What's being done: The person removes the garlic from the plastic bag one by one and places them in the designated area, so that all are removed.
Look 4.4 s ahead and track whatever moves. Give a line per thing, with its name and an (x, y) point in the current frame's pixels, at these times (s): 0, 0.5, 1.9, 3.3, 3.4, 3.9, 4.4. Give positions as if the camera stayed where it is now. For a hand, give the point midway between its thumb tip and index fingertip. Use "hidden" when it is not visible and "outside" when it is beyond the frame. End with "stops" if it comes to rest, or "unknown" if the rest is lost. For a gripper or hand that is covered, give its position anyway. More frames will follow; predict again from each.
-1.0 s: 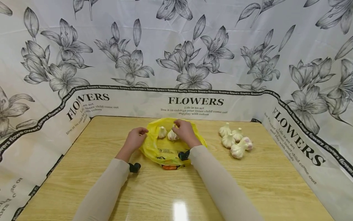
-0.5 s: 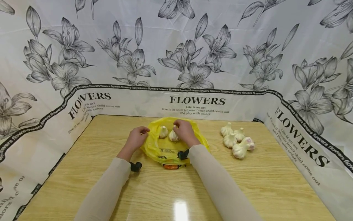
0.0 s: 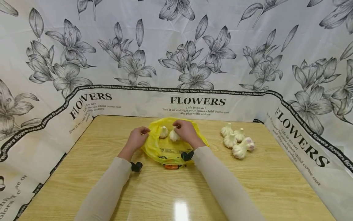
white garlic bulb: (175, 135) (179, 133) (211, 125) (244, 132) (246, 132) (256, 138) (260, 146)
right hand: (179, 126) (183, 125) (216, 117) (251, 124) (253, 124) (263, 130) (266, 137)

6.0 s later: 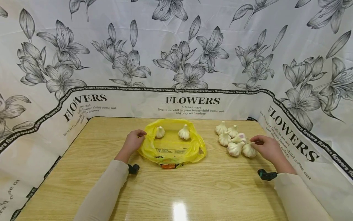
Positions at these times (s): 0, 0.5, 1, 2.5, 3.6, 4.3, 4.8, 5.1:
right hand: (254, 142) (254, 139) (247, 137) (210, 129) (189, 126) (180, 125) (173, 126) (169, 126)

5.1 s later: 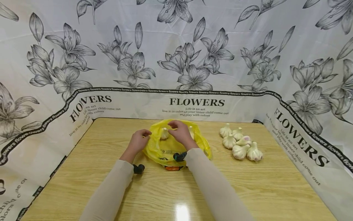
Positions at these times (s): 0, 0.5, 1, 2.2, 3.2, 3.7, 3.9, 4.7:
purple-tinged garlic bulb: (164, 134) (164, 134) (164, 135) (172, 134) (190, 131) (205, 128) (210, 128) (230, 129)
right hand: (173, 127) (169, 128) (169, 129) (178, 126) (196, 122) (212, 120) (217, 120) (238, 119)

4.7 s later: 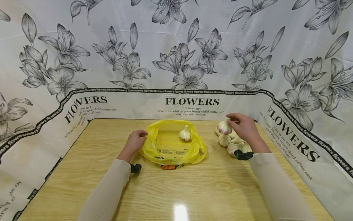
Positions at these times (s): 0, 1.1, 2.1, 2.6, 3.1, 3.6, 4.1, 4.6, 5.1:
purple-tinged garlic bulb: (224, 127) (249, 130) (255, 135) (255, 137) (255, 141) (255, 143) (255, 143) stops
right hand: (232, 118) (259, 122) (265, 127) (265, 131) (264, 134) (263, 136) (264, 137) (263, 133) (255, 127)

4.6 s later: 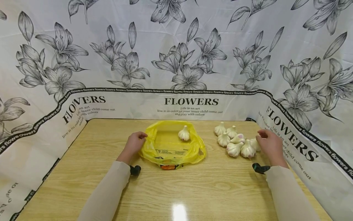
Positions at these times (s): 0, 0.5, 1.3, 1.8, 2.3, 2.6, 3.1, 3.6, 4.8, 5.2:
right hand: (262, 133) (254, 127) (239, 120) (224, 120) (209, 122) (203, 123) (195, 125) (192, 125) (190, 127) (188, 128)

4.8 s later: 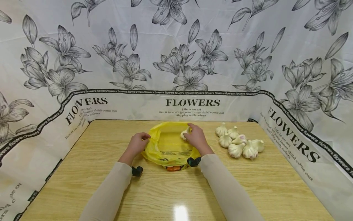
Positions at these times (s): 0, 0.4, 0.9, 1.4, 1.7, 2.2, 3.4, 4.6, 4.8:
white garlic bulb: (185, 135) (184, 136) (182, 137) (181, 136) (180, 136) (186, 136) (208, 139) (221, 146) (222, 147)
right hand: (191, 128) (190, 129) (189, 130) (187, 130) (189, 129) (195, 129) (218, 130) (230, 140) (230, 142)

